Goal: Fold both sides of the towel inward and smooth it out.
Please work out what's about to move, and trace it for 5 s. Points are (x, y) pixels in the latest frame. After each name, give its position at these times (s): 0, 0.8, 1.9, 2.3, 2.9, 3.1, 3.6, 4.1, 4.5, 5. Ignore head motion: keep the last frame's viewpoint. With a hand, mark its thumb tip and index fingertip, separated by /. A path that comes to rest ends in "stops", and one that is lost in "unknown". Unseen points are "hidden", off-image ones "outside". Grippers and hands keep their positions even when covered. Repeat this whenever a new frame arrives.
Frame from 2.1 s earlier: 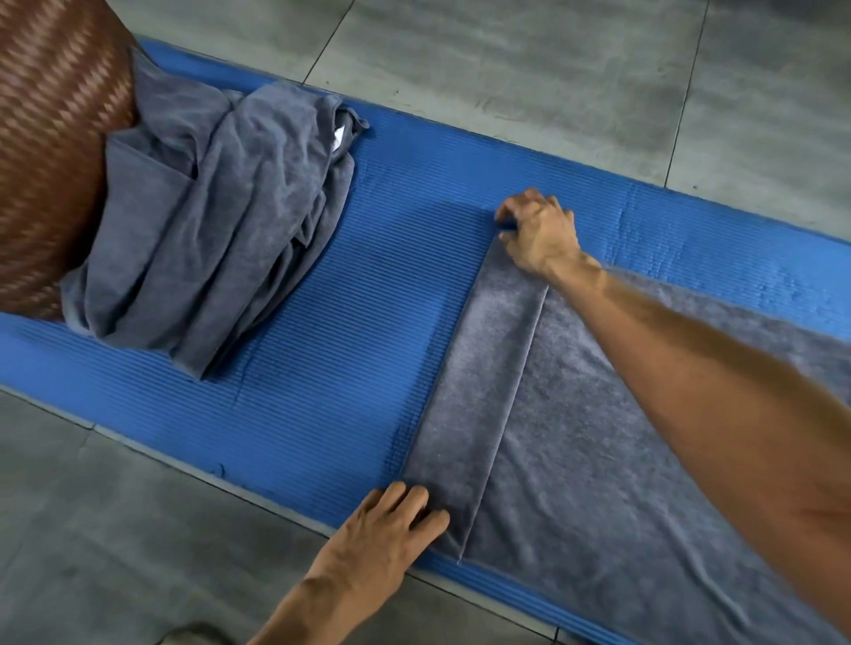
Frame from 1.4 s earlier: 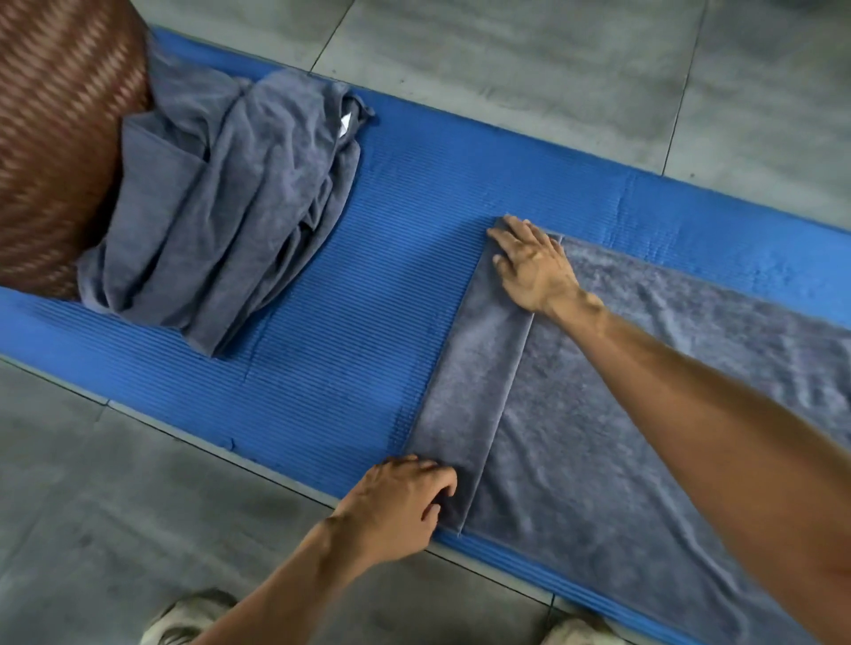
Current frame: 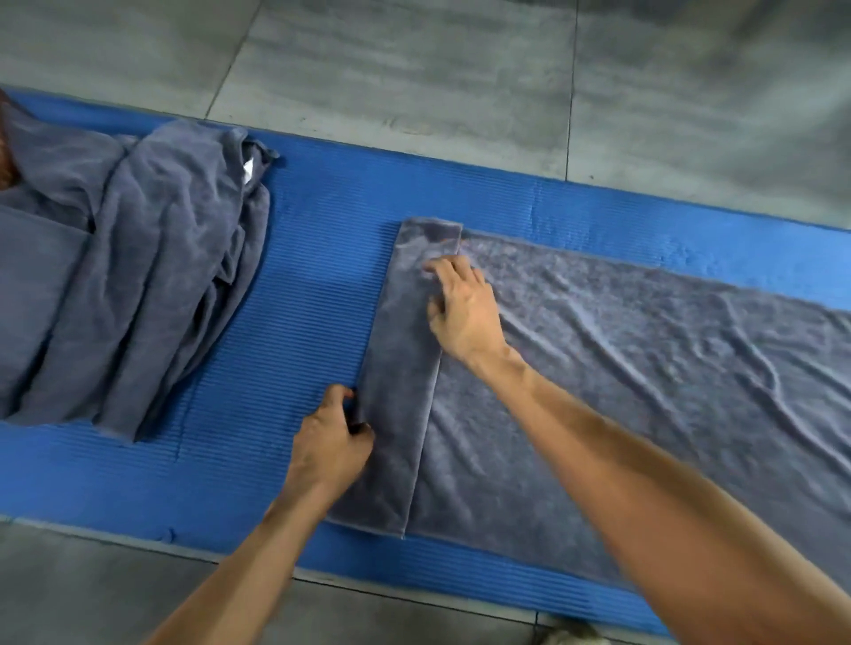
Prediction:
gray towel with white logo: (625, 399) (600, 388) (713, 430) (696, 436) (692, 437) (695, 437) (694, 405) (688, 376) (641, 426) (605, 396)
left hand: (368, 420)/(354, 399) (365, 456)/(375, 422) (502, 500)/(501, 469) (459, 511)/(463, 487) (445, 519)/(446, 457) (454, 514)/(467, 477) (467, 450)/(508, 385) (467, 449)/(511, 387) (475, 412)/(467, 366) (418, 377)/(405, 373)
right hand: (439, 313)/(430, 284) (388, 305)/(382, 287) (534, 340)/(533, 323) (492, 499)/(495, 497) (490, 532)/(518, 567) (520, 488)/(537, 509) (480, 295)/(494, 259) (464, 262)/(471, 230) (531, 264)/(532, 247) (491, 228)/(502, 210)

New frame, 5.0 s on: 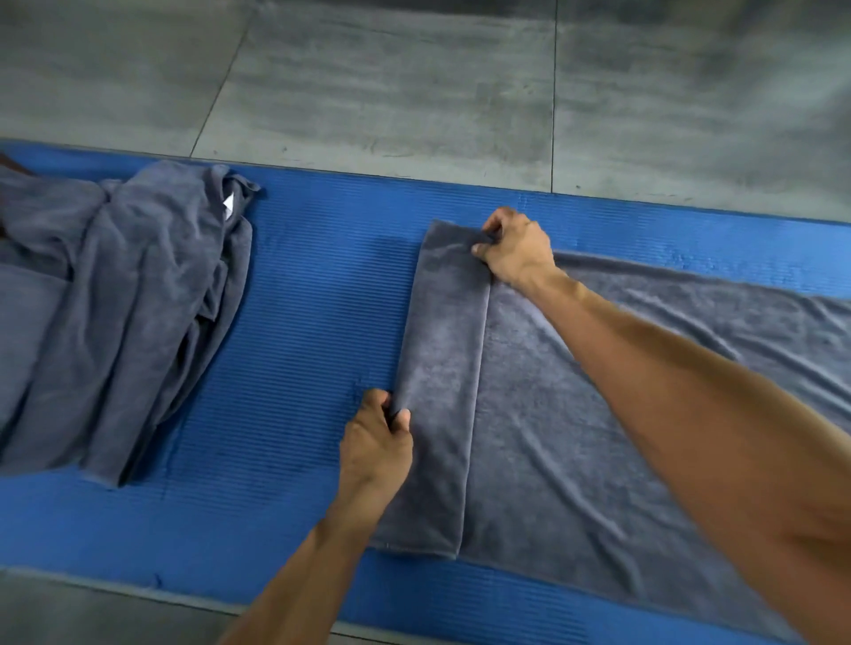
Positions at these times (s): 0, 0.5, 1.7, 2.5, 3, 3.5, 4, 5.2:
gray towel with white logo: (598, 419) (653, 433) (572, 425) (618, 403) (735, 414) (739, 456) stops
left hand: (401, 407)/(389, 403) (402, 434)/(395, 378) (393, 455)/(384, 442) (426, 486)/(431, 447) (580, 518)/(579, 458) (489, 498)/(468, 459) (508, 523)/(493, 500) (506, 531)/(537, 449)
right hand: (473, 247)/(484, 228) (467, 429)/(456, 403) (465, 265)/(453, 254) (428, 279)/(443, 259) (555, 285)/(568, 269) (549, 501)/(548, 499) (517, 557)/(503, 533) (529, 409)/(518, 381)

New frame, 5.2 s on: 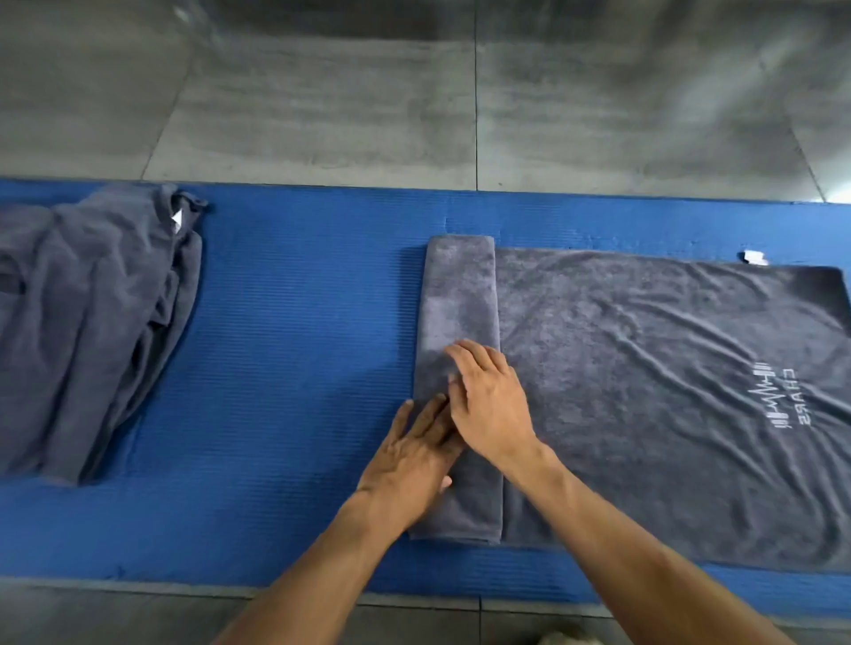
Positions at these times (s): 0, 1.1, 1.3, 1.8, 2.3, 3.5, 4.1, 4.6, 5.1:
gray towel with white logo: (632, 396) (621, 385) (627, 389) (629, 393) (655, 394) (696, 408) (697, 407) (535, 384) (512, 378)
left hand: (446, 489)/(468, 413) (448, 469)/(469, 392) (453, 466)/(433, 394) (428, 446)/(410, 455) (473, 441)/(448, 446) (537, 471)/(526, 469) (518, 474)/(506, 489) (362, 468)/(350, 478) (407, 502)/(414, 453)
right hand: (455, 376)/(448, 354) (429, 319)/(441, 304) (406, 338)/(436, 340) (418, 336)/(434, 343) (457, 321)/(475, 343) (577, 493)/(574, 491) (504, 354)/(519, 368) (354, 352)/(371, 358) (518, 442)/(526, 402)

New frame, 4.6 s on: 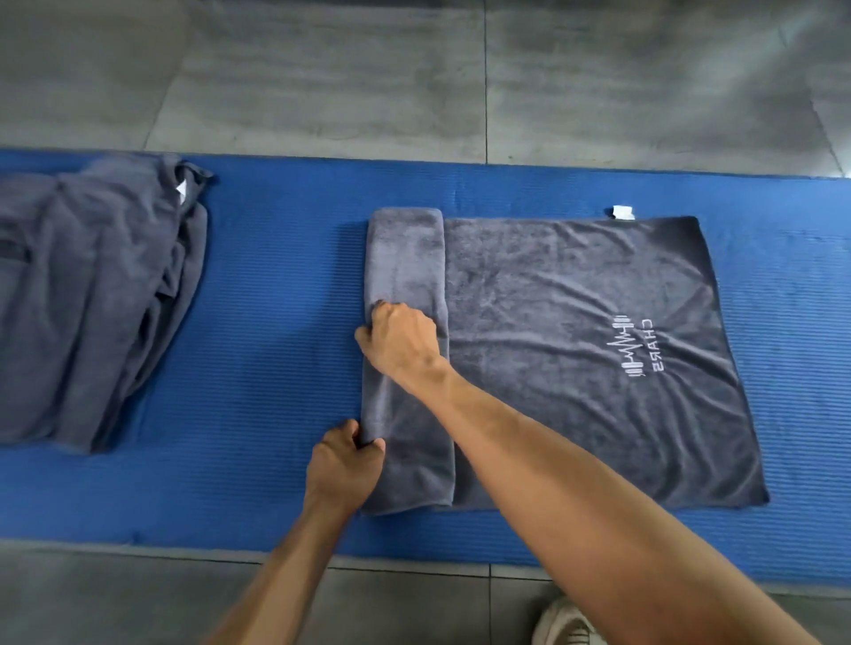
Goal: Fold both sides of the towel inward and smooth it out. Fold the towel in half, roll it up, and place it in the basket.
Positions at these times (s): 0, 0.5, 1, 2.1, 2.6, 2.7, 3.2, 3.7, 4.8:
gray towel with white logo: (548, 356) (524, 351) (528, 360) (524, 360) (532, 359) (534, 359) (533, 357) (545, 360) (584, 364)
left hand: (373, 439)/(362, 448) (418, 473)/(424, 425) (425, 394)/(434, 343) (430, 394)/(422, 319) (436, 464)/(433, 416) (436, 472)/(434, 423) (400, 450)/(400, 429) (377, 433)/(367, 430) (466, 435)/(449, 413)
right hand: (365, 324)/(382, 331) (529, 415)/(537, 376) (543, 387)/(561, 352) (604, 360)/(618, 324) (617, 428)/(636, 387) (562, 431)/(574, 382) (477, 494)/(466, 456) (348, 379)/(368, 370) (518, 422)/(523, 426)

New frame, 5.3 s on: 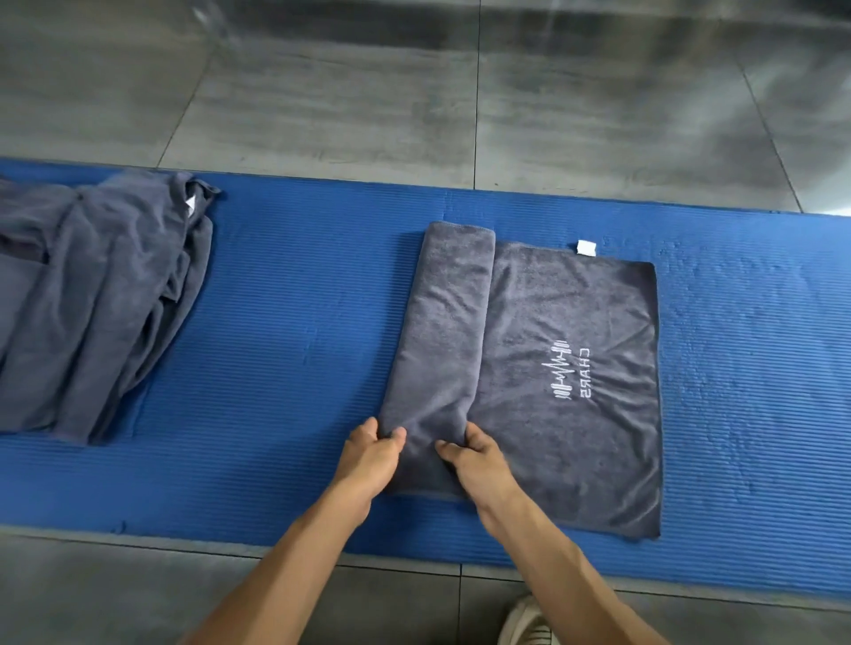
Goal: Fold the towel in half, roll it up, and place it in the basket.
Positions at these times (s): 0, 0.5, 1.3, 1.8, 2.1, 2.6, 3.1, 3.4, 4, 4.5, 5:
gray towel with white logo: (529, 376) (509, 389) (503, 384) (503, 384) (506, 386) (494, 385) (494, 369) (498, 371) (531, 369) (546, 383) (501, 372)
left hand: (398, 423)/(396, 426) (399, 449)/(397, 418) (414, 443)/(407, 398) (405, 422)/(409, 396) (399, 393)/(369, 369) (400, 358)/(413, 340) (390, 371)/(368, 344) (402, 401)/(385, 382) (460, 400)/(469, 392) (477, 434)/(463, 406) (407, 397)/(393, 389)
right hand: (437, 448)/(430, 431) (447, 441)/(445, 436) (409, 297)/(418, 263) (460, 263)/(463, 246) (526, 347)/(533, 332) (607, 340)/(621, 324) (534, 330)/(538, 308) (428, 389)/(435, 374) (459, 364)/(474, 377) (532, 416)/(540, 404) (461, 430)/(461, 415)

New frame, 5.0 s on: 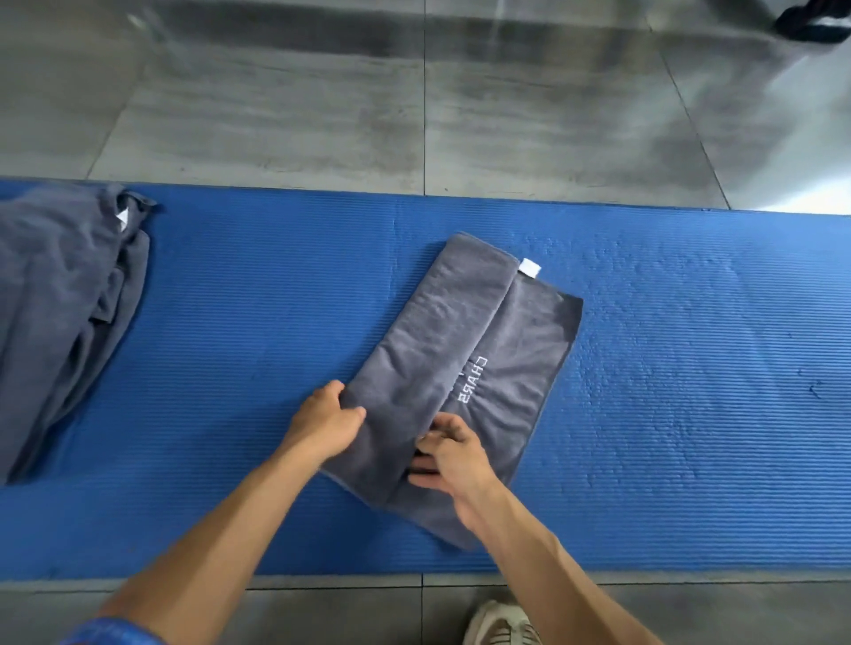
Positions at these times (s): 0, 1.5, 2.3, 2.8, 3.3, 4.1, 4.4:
gray towel with white logo: (455, 376) (373, 365) (367, 335) (358, 329) (369, 336) (404, 355) (405, 374)
left hand: (361, 408)/(348, 400) (293, 483)/(324, 450) (235, 375)/(237, 366) (231, 356)/(227, 350) (274, 351)/(254, 350) (366, 440)/(367, 427) (337, 450)/(370, 446)
right hand: (417, 438)/(416, 422) (538, 406)/(506, 382) (504, 275)/(500, 272) (468, 250)/(470, 245) (477, 289)/(490, 292) (429, 451)/(400, 403) (395, 487)/(384, 442)

